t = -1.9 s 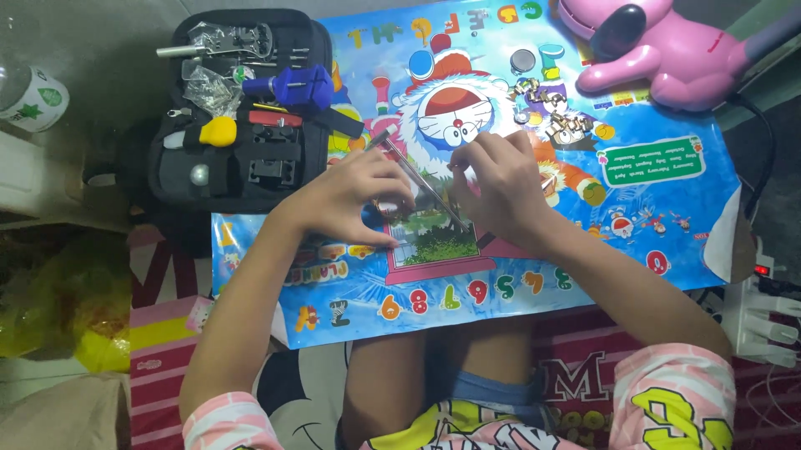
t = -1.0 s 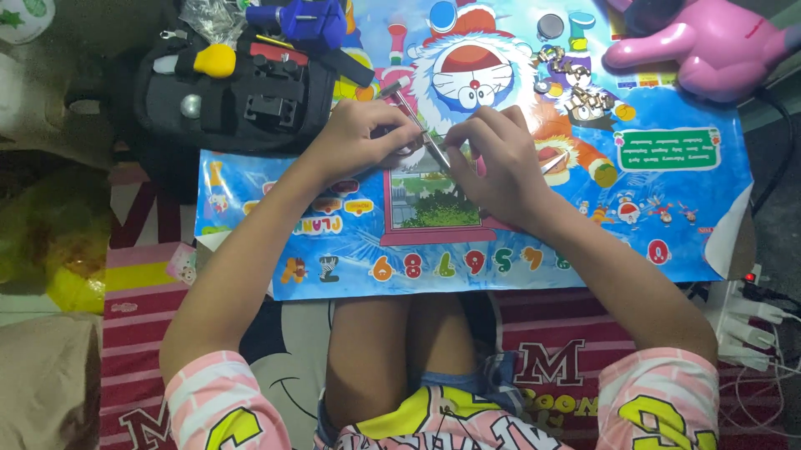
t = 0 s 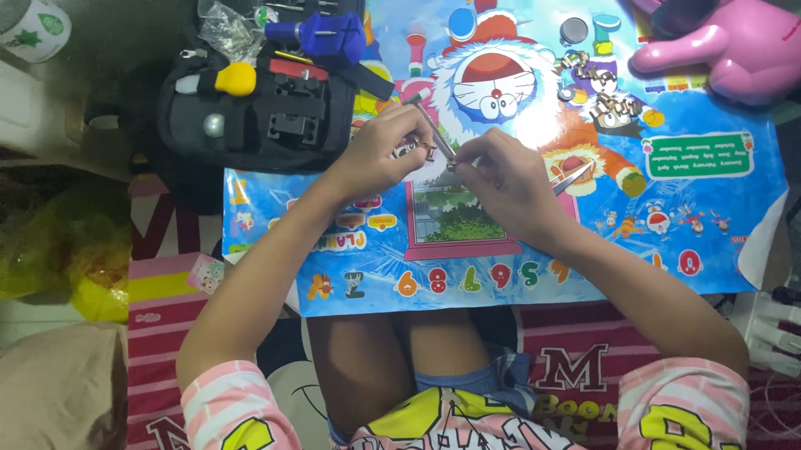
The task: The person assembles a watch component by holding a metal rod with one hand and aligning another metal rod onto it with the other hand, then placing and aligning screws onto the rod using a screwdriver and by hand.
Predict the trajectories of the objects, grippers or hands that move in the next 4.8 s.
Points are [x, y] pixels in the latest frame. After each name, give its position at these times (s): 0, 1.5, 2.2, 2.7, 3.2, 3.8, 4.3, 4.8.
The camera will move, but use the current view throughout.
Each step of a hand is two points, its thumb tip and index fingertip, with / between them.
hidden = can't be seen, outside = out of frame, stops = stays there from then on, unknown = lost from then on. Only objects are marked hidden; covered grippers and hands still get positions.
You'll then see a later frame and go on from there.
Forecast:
metal watch band piece: [411, 149] [424, 152] stops
left hand: [433, 149]/[430, 149] [444, 155]/[451, 147] [445, 159]/[452, 152] stops

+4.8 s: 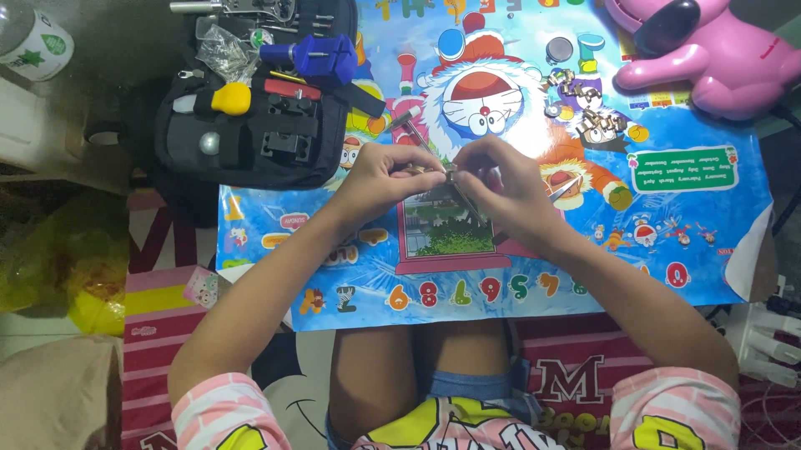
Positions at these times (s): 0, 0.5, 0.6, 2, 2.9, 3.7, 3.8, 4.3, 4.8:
metal watch band piece: [418, 170] [412, 162] [412, 162] [414, 170] [424, 183] stops
left hand: [438, 179]/[445, 172] [434, 172]/[440, 162] [433, 171]/[439, 160] [437, 180]/[445, 168] [439, 190]/[446, 183] [439, 194]/[446, 189] [436, 195]/[446, 188] [435, 191]/[444, 183] [440, 190]/[445, 181]
right hand: [460, 175]/[454, 165] [462, 162]/[459, 149] [458, 162]/[455, 150] [471, 153]/[453, 153] [469, 147]/[461, 144] [454, 186]/[445, 184] [453, 186]/[445, 185] [455, 177]/[446, 173] [454, 176]/[436, 172]

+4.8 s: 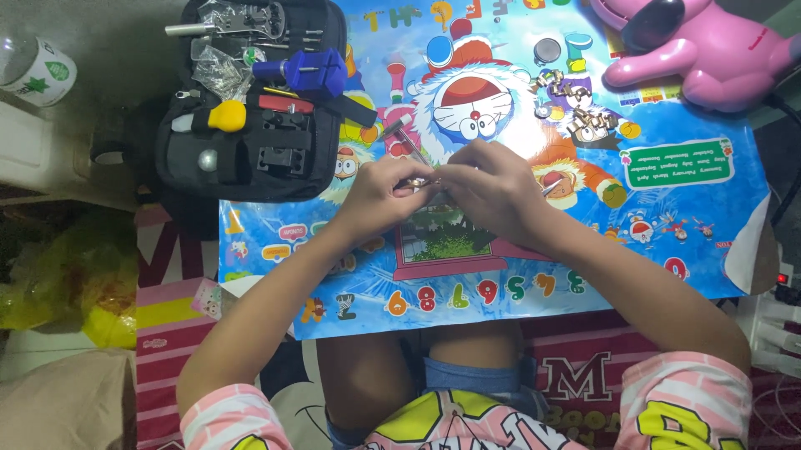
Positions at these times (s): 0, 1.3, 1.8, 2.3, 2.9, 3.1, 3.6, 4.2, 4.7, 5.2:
right hand: [449, 173]/[432, 170] [446, 184]/[452, 189] [443, 184]/[438, 179] [445, 181]/[437, 182] [459, 158]/[448, 158] [463, 163]/[449, 157] [447, 183]/[443, 180] stops

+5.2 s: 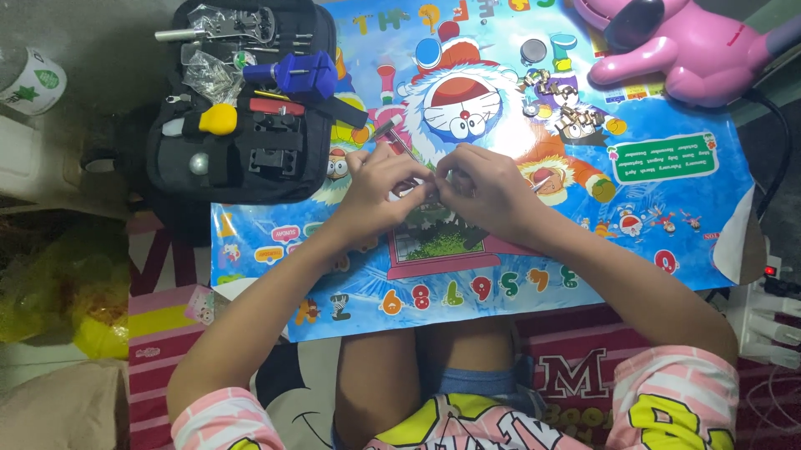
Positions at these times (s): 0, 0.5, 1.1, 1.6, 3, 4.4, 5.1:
metal watch band piece: [408, 185] [406, 183] [406, 169] stops
left hand: [433, 187]/[436, 181] [431, 185]/[432, 183] [426, 172]/[429, 166] [423, 170]/[428, 166] [424, 174]/[428, 171] [421, 171]/[423, 167] [419, 172]/[422, 167]
right hand: [440, 181]/[440, 177] [438, 180]/[438, 177] [467, 157]/[431, 144] [448, 171]/[435, 164] [437, 183]/[432, 178] [431, 180]/[432, 163] [431, 184]/[430, 166]

